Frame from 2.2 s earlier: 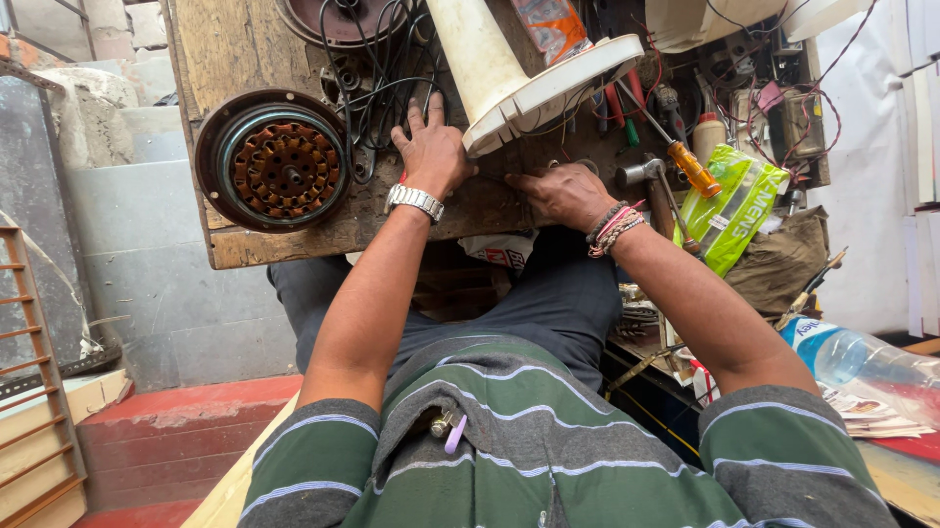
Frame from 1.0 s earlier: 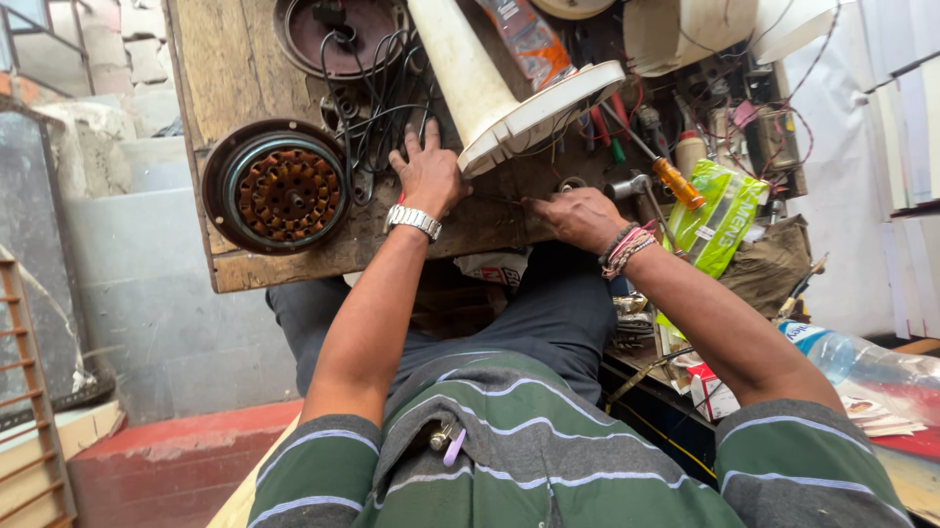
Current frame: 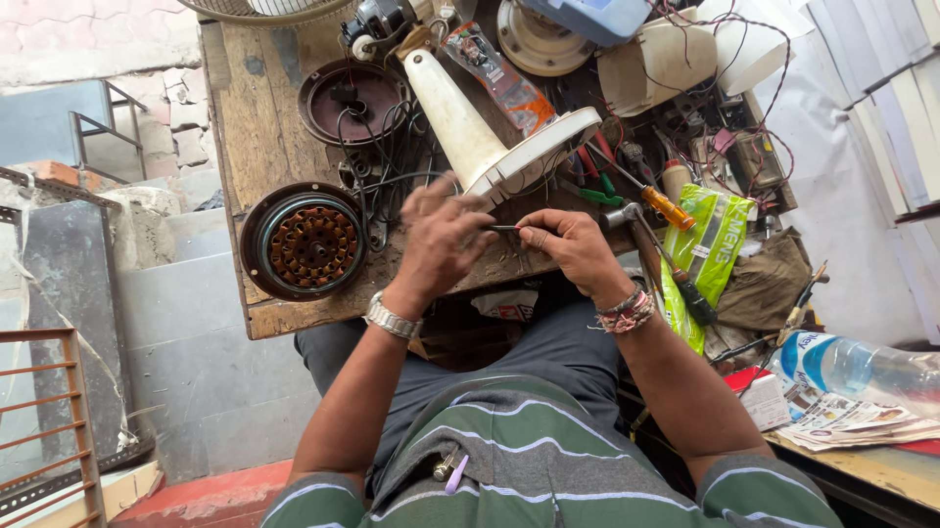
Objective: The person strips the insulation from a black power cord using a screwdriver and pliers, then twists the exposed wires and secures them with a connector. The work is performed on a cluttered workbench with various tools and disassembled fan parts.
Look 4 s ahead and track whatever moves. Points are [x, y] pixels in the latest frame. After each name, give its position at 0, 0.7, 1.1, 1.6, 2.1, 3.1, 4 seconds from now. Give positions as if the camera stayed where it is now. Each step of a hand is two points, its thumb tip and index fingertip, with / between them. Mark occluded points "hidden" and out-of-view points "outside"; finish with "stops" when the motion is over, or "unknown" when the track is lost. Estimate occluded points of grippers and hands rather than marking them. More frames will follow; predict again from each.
black power cord: [492, 227] [469, 210] [464, 206] [459, 207] [459, 209] [450, 219] [469, 202]
left hand: [492, 241]/[486, 230] [493, 216]/[499, 220] [493, 219]/[491, 212] [481, 224]/[491, 218] [486, 224]/[487, 221] [474, 233]/[460, 219] [474, 229]/[473, 224]
right hand: [525, 234]/[517, 231] [503, 225]/[504, 214] [512, 217]/[511, 210] [496, 236]/[497, 222] [501, 243]/[495, 231] [475, 242]/[471, 235] [516, 143]/[501, 144]

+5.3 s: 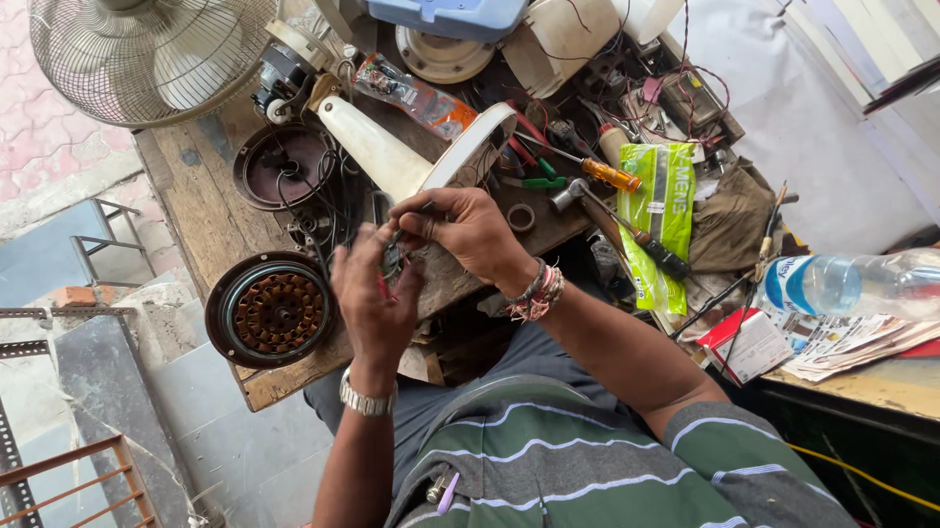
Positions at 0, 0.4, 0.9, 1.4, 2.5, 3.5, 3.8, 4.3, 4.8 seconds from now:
black power cord: [394, 235] [387, 243] [381, 255] [399, 253] [397, 241] [345, 210] [362, 211] [359, 225] [370, 247]
red-handled pliers: [523, 144] [523, 144] [523, 144] [523, 144] [521, 94] [516, 222] [471, 273] [406, 272] [406, 281]
left hand: [415, 266]/[374, 233] [402, 298]/[342, 278] [399, 261]/[391, 261] [409, 272]/[406, 281] [406, 268]/[416, 266] [357, 225]/[371, 222] [371, 228]/[384, 235] [393, 232]/[394, 238] [404, 261]/[398, 268]
right hand: [410, 221]/[399, 211] [399, 251]/[390, 240] [418, 247]/[405, 243] [550, 139]/[554, 132] [530, 101]/[553, 99] [541, 230]/[552, 222] [498, 277]/[495, 240] [451, 297]/[455, 272] [453, 296]/[467, 278]

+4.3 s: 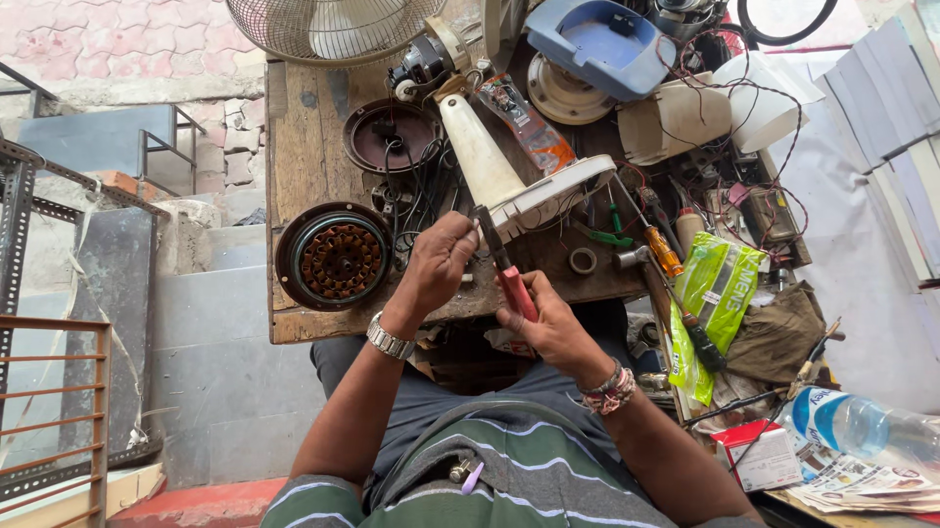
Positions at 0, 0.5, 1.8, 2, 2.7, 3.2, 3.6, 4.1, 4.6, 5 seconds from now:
black power cord: [448, 217] [448, 239] [411, 283] [449, 289] [445, 275] [427, 257] [429, 258] [431, 256] [435, 254] [439, 251]
red-handled pliers: [507, 270] [507, 275] [486, 266] stops
left hand: [476, 234]/[472, 240] [473, 264]/[464, 268] [399, 275]/[386, 264] [383, 269]/[325, 249] [482, 276]/[480, 269] [450, 259]/[447, 260] [451, 259]/[450, 261] [451, 259]/[451, 262] [467, 257]/[467, 259] [473, 254]/[469, 234]
right hand: [499, 313]/[508, 292] [500, 312]/[517, 301] [529, 299]/[525, 293] [523, 290]/[530, 287] [512, 273]/[513, 270] [527, 281]/[529, 277] [525, 286]/[528, 281] [523, 286]/[529, 283] [523, 271]/[525, 261] [498, 238]/[493, 235]

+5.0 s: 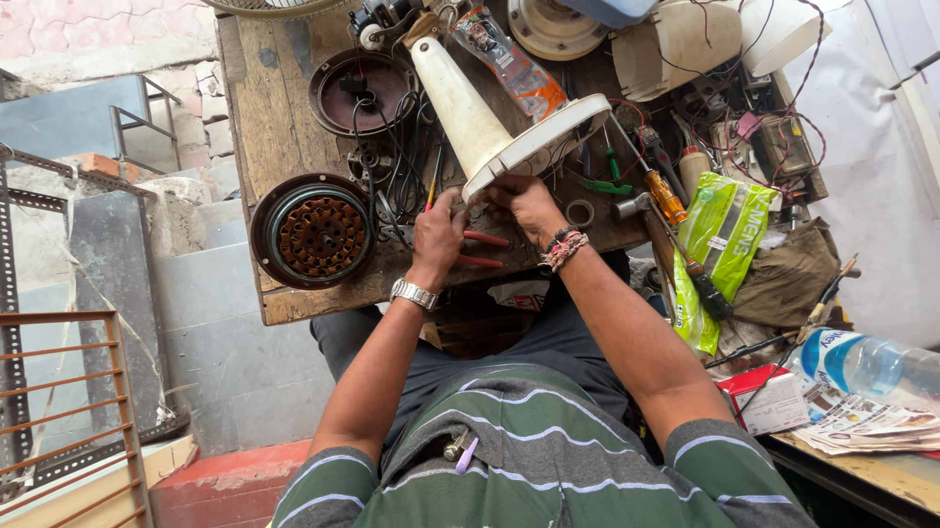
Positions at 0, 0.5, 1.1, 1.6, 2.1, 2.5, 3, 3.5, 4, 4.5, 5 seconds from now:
black power cord: [426, 211] [400, 191] [400, 191] [400, 191] [406, 209] [414, 206] [425, 206] [441, 207] [439, 209] [437, 206] [438, 199]
left hand: [465, 210]/[459, 189] [450, 228]/[444, 181] [467, 218]/[457, 177] [427, 239]/[429, 239] [448, 220]/[449, 225] [460, 211]/[456, 211] [462, 212]/[458, 215] [462, 212]/[459, 215] [462, 216]/[460, 209] [464, 213]/[461, 210] [466, 209]/[460, 204]
right hand: [490, 191]/[485, 188] [492, 192]/[490, 191] [535, 174]/[528, 175] [555, 172]/[549, 170] [540, 180]/[558, 154] [518, 189]/[511, 177] [507, 191]/[501, 191] [508, 191]/[505, 202] [508, 195]/[507, 201] [507, 198]/[507, 202] [492, 200]/[500, 196]

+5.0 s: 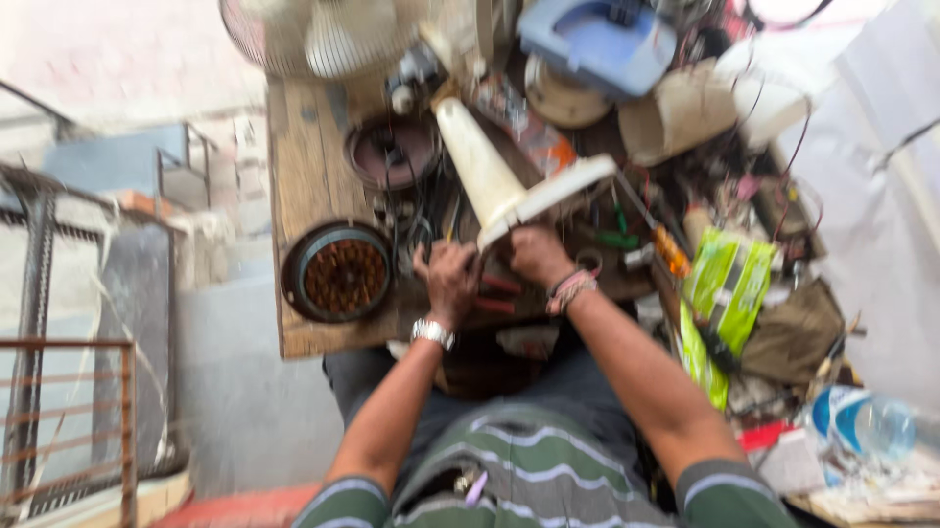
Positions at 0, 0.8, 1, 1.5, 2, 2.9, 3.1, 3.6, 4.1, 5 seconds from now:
black power cord: [455, 246] [474, 247] [477, 234] [480, 233] [484, 239] [484, 235] [483, 238] [487, 231] [489, 230] [495, 238]
left hand: [481, 257]/[475, 252] [489, 259]/[483, 250] [487, 243]/[485, 235] [494, 240]/[492, 232] [497, 251]/[500, 240] [498, 238]/[494, 232] [494, 241]/[492, 233] [498, 235]/[494, 226] [492, 239]/[491, 222] [487, 247]/[485, 241]
right hand: [505, 249]/[514, 246] [514, 249]/[514, 243] [521, 239]/[519, 225] [522, 238]/[518, 221] [532, 240]/[518, 223] [521, 239]/[517, 224] [525, 241]/[515, 228] [521, 240]/[521, 221] [527, 236]/[522, 223] [532, 242]/[532, 223]

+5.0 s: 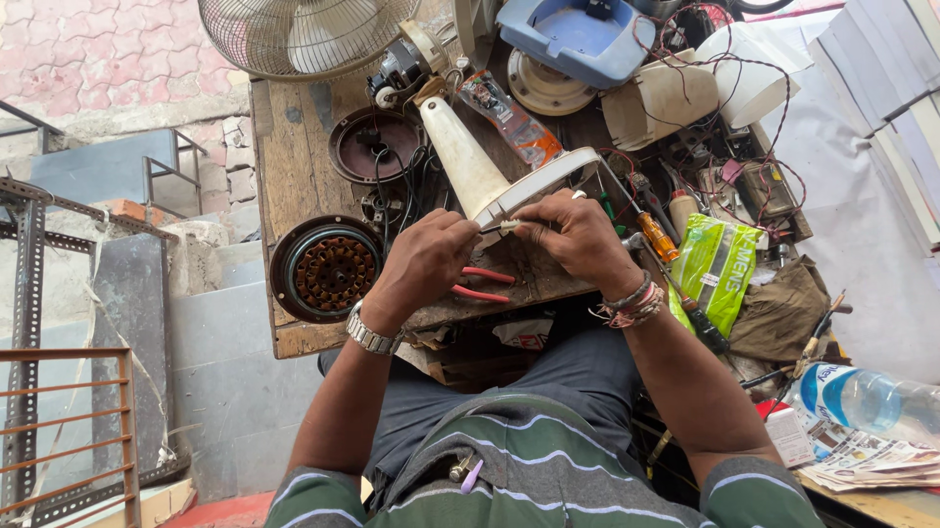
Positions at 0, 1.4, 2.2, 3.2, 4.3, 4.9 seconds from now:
black power cord: [482, 230] [473, 228] [483, 235] [486, 250] [461, 256] [462, 255]
left hand: [475, 241]/[473, 234] [464, 224]/[475, 244] [484, 243]/[477, 229] [498, 257]/[493, 245] [464, 264]/[456, 268] [469, 260]/[461, 261]
right hand: [519, 233]/[519, 215] [521, 213]/[518, 207] [545, 218]/[537, 207] [531, 247]/[525, 220] [515, 242]/[505, 238] [512, 241]/[503, 243]

